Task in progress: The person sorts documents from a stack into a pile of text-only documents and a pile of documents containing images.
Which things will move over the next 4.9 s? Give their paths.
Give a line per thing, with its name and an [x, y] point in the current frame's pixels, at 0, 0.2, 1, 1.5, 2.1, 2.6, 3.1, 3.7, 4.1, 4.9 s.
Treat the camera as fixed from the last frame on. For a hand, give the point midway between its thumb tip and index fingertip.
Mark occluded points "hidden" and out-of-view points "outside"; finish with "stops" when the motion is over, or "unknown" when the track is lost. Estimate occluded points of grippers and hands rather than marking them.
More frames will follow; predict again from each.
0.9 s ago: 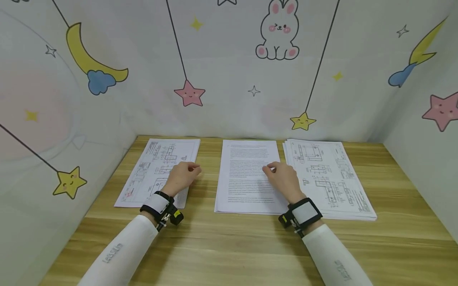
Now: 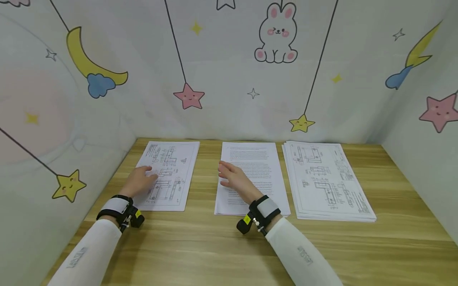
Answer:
technical drawing sheet: [160, 173] [160, 173] [164, 173] [171, 172] [172, 174] [175, 173] [182, 173] [187, 171] [190, 163] [214, 158]
left hand: [152, 171] [150, 174] [154, 175] [158, 175] [157, 174] [159, 174] [165, 174] [160, 170] [160, 165] [188, 161]
right hand: [216, 163] [208, 165] [201, 170] [204, 169] [204, 172] [206, 171] [203, 172] [203, 175] [208, 169] [229, 167]

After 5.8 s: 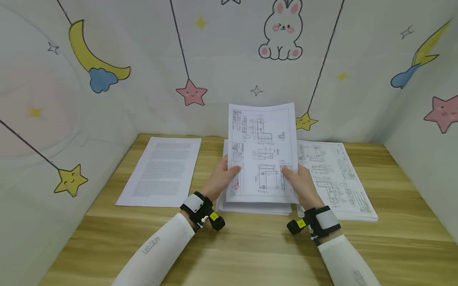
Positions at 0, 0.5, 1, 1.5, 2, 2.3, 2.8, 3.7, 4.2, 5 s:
technical drawing sheet: [263, 153] [291, 158] [319, 166] [325, 174] stops
left hand: [236, 160] [265, 169] [289, 182] [297, 195] [291, 196] [291, 187] [263, 168] [176, 158] [148, 169] [154, 176]
right hand: [277, 164] [307, 167] [335, 174] [343, 179] [346, 183] [347, 182] [323, 168] [240, 159] [212, 162] [199, 170]

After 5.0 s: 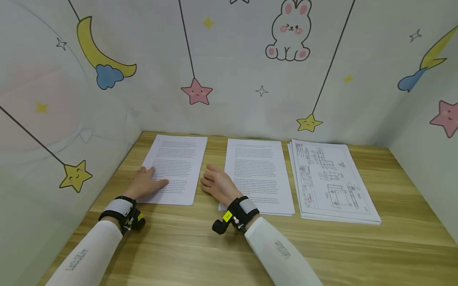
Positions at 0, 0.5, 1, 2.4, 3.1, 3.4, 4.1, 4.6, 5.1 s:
text-only sheet: [170, 168] [176, 169] [182, 170] [206, 154] [247, 158] [257, 167] [256, 173] stops
left hand: [158, 173] [161, 175] [167, 177] [175, 161] [217, 162] [228, 169] [227, 179] [215, 168] [182, 162]
right hand: [203, 168] [205, 169] [199, 170] [225, 160] [265, 165] [274, 172] [277, 182] [270, 169] [233, 162]

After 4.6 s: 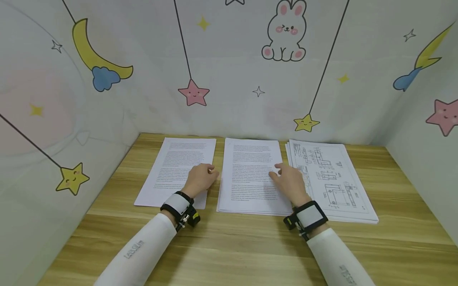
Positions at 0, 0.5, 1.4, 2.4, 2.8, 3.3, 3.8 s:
text-only sheet: [178, 171] [178, 171] [178, 171] [189, 175] [190, 169] [209, 160] [245, 159]
left hand: [212, 169] [179, 163] [159, 171] [164, 171] [160, 165] [181, 162] [212, 162]
right hand: [267, 169] [231, 163] [202, 165] [204, 173] [207, 171] [226, 162] [261, 163]

